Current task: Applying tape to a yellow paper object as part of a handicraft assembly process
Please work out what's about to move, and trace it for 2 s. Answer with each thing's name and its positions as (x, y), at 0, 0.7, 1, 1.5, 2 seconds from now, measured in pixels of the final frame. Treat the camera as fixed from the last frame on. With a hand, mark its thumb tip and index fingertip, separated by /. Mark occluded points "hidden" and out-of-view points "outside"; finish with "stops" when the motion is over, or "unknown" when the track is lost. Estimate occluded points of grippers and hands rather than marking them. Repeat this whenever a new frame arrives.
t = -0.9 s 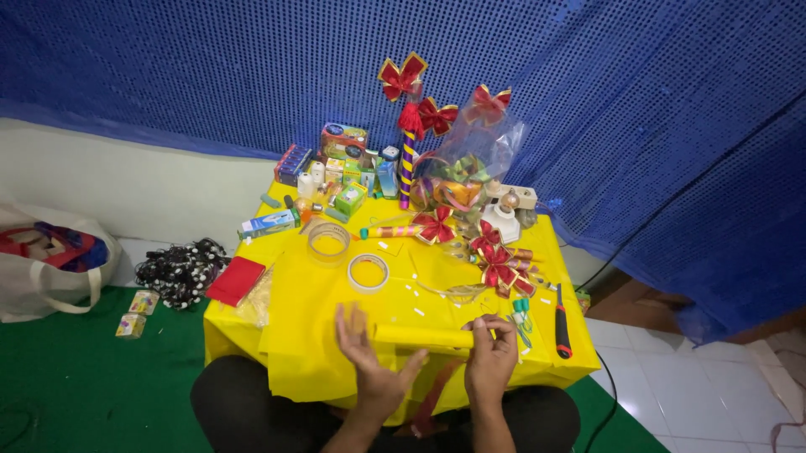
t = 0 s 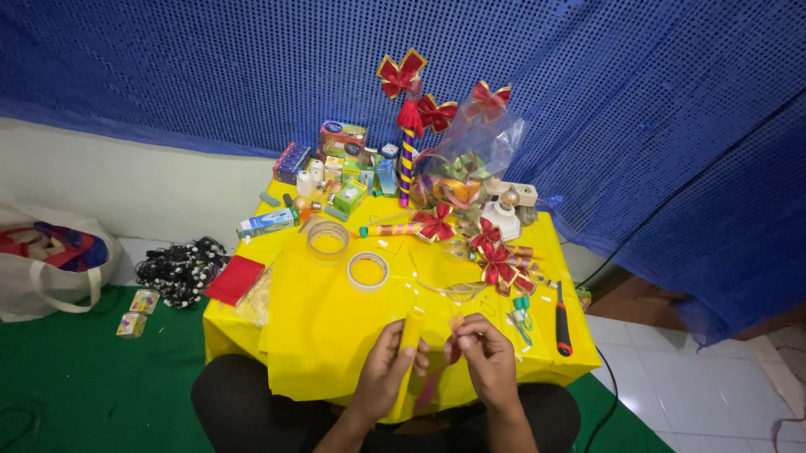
left hand: (412, 349)/(418, 325) (419, 364)/(418, 331) stops
right hand: (462, 340)/(458, 336) (437, 350)/(436, 345) (434, 343)/(435, 338) stops

